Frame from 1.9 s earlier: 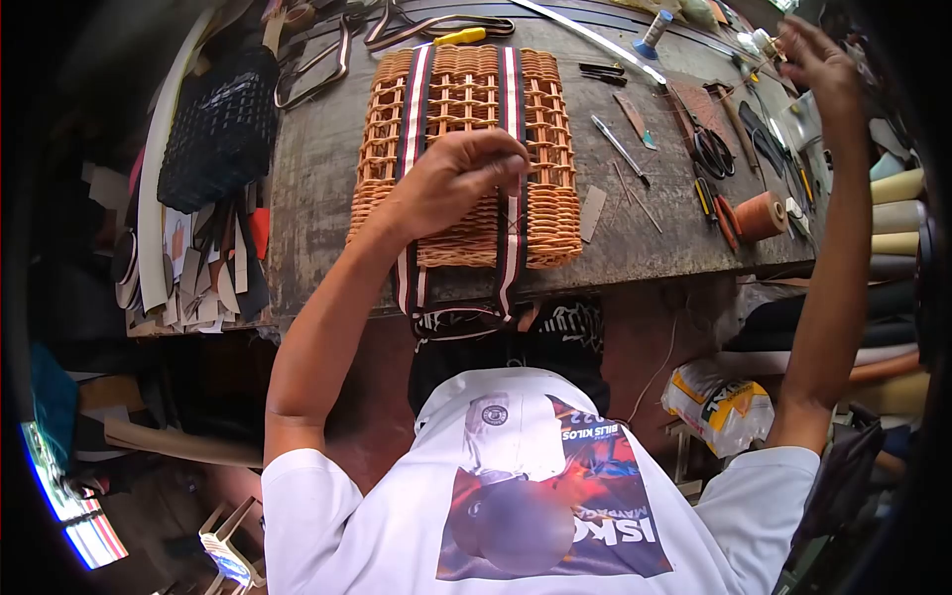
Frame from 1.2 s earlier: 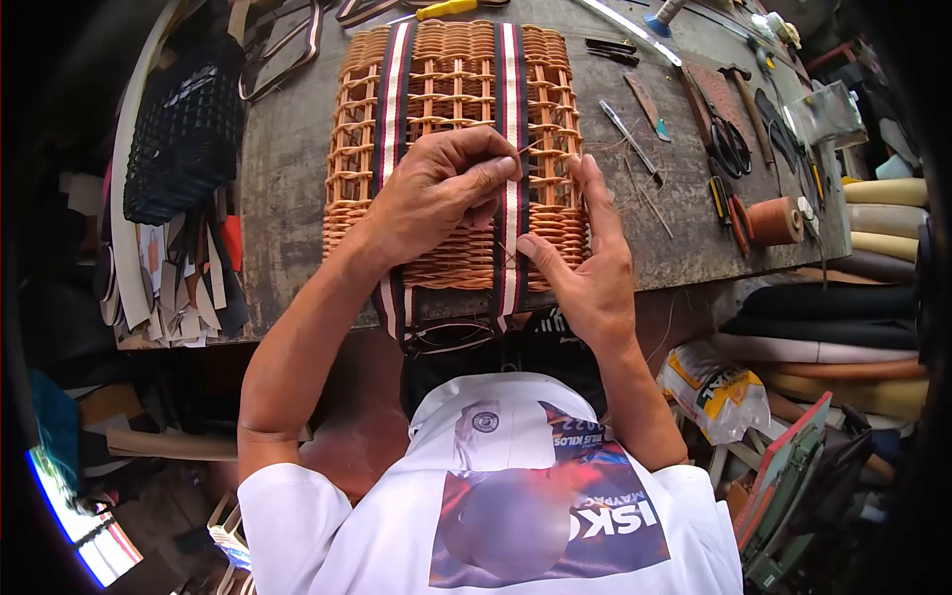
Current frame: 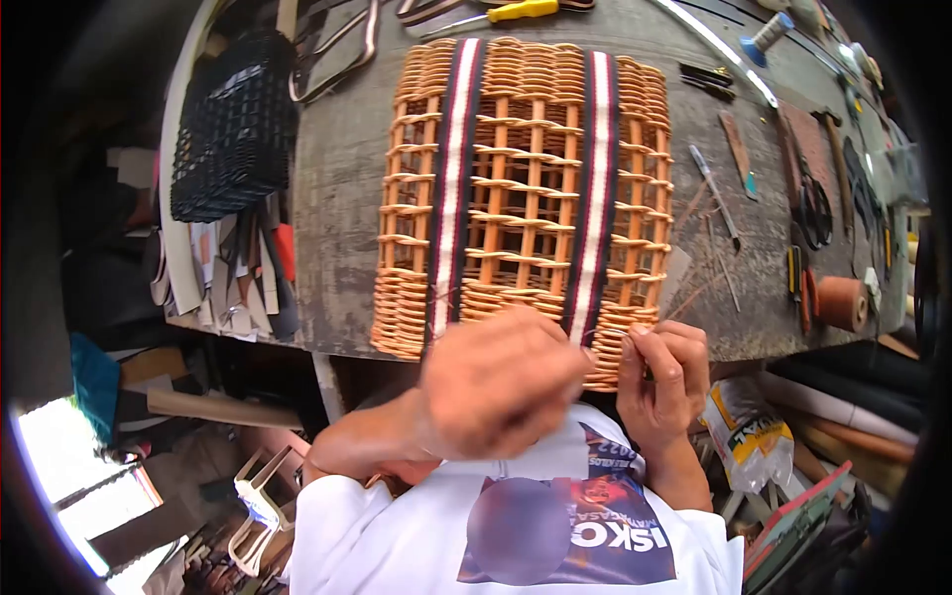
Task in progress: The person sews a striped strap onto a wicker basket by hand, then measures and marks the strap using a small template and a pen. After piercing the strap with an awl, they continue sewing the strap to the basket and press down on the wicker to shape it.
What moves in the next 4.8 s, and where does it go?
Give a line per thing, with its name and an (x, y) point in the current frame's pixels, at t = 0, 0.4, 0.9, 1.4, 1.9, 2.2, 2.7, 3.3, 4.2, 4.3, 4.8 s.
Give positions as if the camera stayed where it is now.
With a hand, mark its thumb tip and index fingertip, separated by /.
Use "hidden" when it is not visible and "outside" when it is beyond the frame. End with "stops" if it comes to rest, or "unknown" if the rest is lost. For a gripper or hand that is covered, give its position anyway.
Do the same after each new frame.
brown sewing thread: (654, 330) (653, 385) (598, 252) (599, 239) (596, 240) stops
left hand: (571, 376)/(586, 356) (596, 403)/(621, 377) (559, 254)/(571, 255) (560, 240)/(571, 243) (558, 240)/(569, 243) (558, 240)/(569, 243) (557, 241)/(569, 246) (559, 245)/(570, 247) (555, 244)/(567, 249) stops
right hand: (623, 335)/(634, 327) (619, 348)/(625, 330) (627, 384)/(617, 348) (619, 336)/(623, 318) (615, 332)/(617, 316) (617, 330)/(619, 316) (615, 329)/(617, 314) (613, 329)/(615, 311) (619, 352)/(625, 334) (615, 351)/(618, 336) (600, 339)/(610, 325)

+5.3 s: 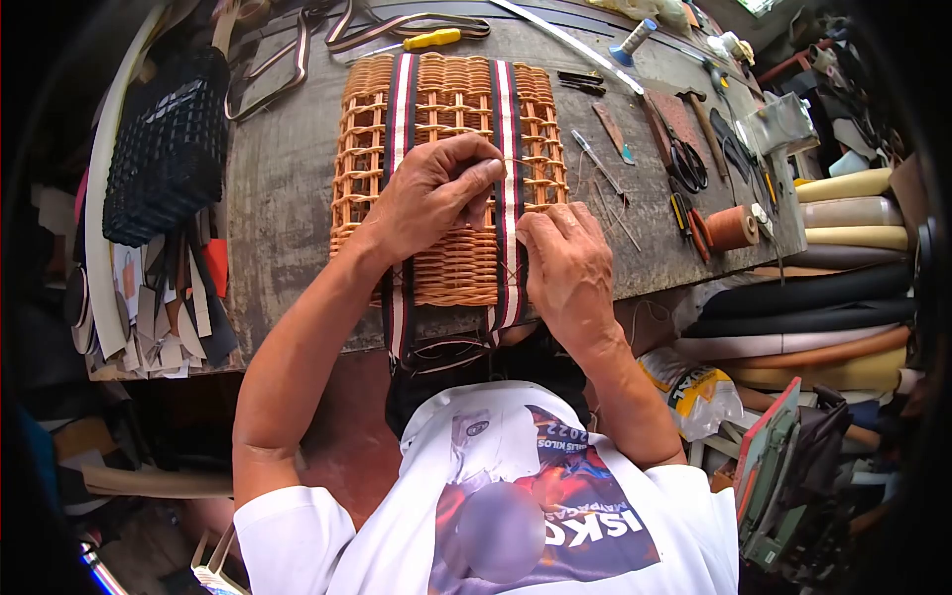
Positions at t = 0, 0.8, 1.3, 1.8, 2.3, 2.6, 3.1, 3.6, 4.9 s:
brown sewing thread: (521, 161) (527, 162) (527, 162) (520, 168) (524, 153) (515, 141) (494, 135) (537, 288) (569, 325)
left hand: (498, 164)/(504, 178) (501, 163)/(505, 176) (501, 161)/(508, 174) (501, 169)/(514, 174) (500, 170)/(514, 178) (499, 171)/(512, 177) (496, 170)/(510, 177) (597, 363)/(642, 339) (562, 413)/(570, 409)
right hand: (527, 240)/(527, 225) (535, 249)/(490, 229) (537, 244)/(510, 218) (488, 291)/(490, 269) (605, 397)/(600, 381) (621, 461)/(619, 458) (641, 469)/(639, 470) (720, 413)/(719, 409) (579, 339)/(572, 330)

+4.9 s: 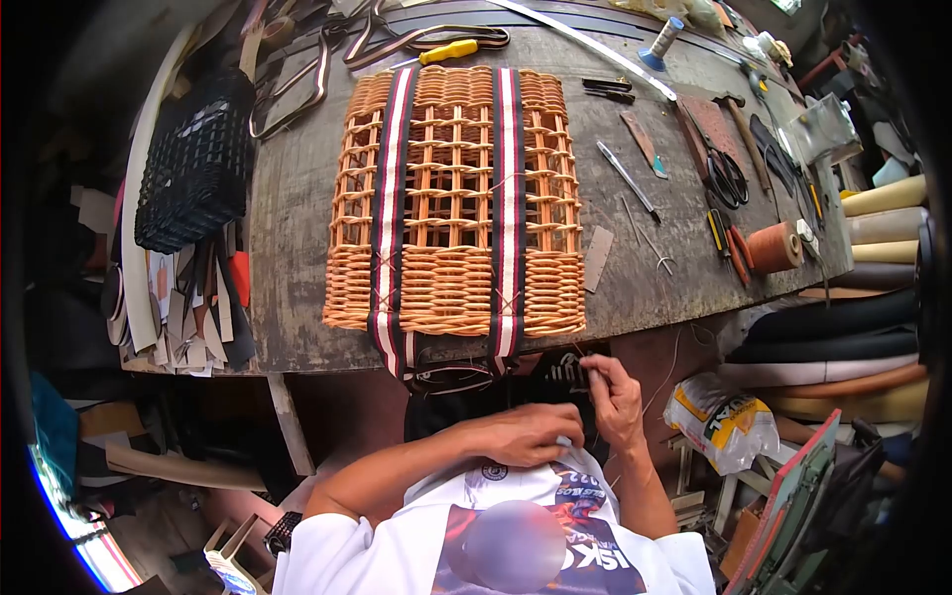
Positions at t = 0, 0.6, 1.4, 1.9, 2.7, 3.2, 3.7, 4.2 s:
wicker basket with striped straps: (454, 198) (454, 198) (456, 198) (465, 202) (452, 204) (452, 204) (482, 222) (476, 205)
brown sewing thread: (583, 357) (635, 412) (653, 364) (697, 364) (638, 447) (616, 469) (630, 462) (672, 378)
sewing needle: (657, 253) (657, 253) (657, 253) (657, 253) (656, 252) (612, 384) (631, 376) hidden
left hand: (565, 451)/(575, 447) (563, 342)/(576, 344) (529, 342)/(533, 319) (530, 334)/(535, 337) (519, 393)/(526, 377) (339, 330)/(305, 261) (440, 383)/(382, 310) (512, 322)/(523, 275)
right hand: (593, 372)/(587, 362) (628, 449)/(626, 446) (537, 332)/(547, 283) (593, 342)/(610, 301) (668, 264)/(672, 253) (627, 394)/(624, 384) (644, 370)/(641, 361) (581, 300)/(575, 281)

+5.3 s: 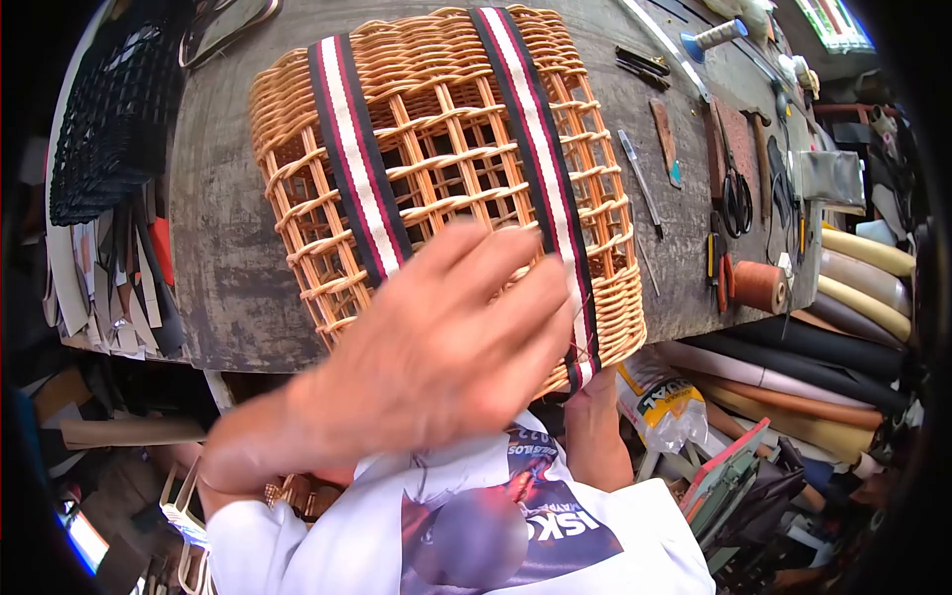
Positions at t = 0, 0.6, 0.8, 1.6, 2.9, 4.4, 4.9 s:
left hand: (523, 339)/(560, 298) (544, 322)/(528, 313) (549, 322)/(535, 311) (586, 319)/(600, 293) (590, 320)/(593, 298) (610, 304)/(612, 287) (629, 293)/(632, 276)
right hand: (605, 331)/(564, 277) (611, 330)/(562, 296) (606, 329)/(559, 302) (604, 318)/(575, 304) (603, 350)/(566, 303) (613, 321)/(575, 266) (604, 330)/(568, 280)

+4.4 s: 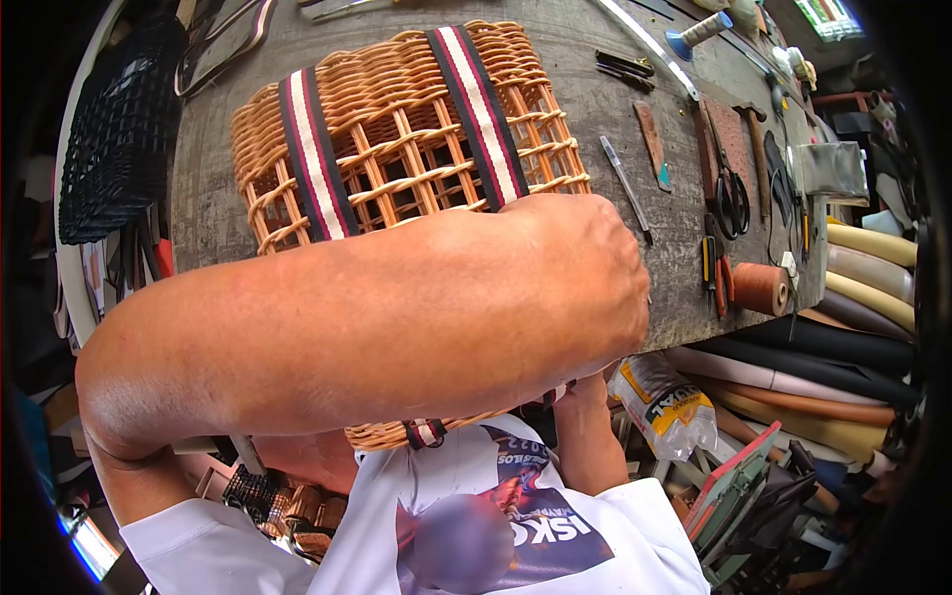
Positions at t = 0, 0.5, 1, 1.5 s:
left hand: (574, 317)/(577, 299) (595, 304)/(599, 287) (577, 309)/(579, 292) (512, 341)/(518, 318)
right hand: (588, 333)/(552, 278) (580, 342)/(549, 292) (582, 346)/(547, 300) (587, 340)/(546, 282)

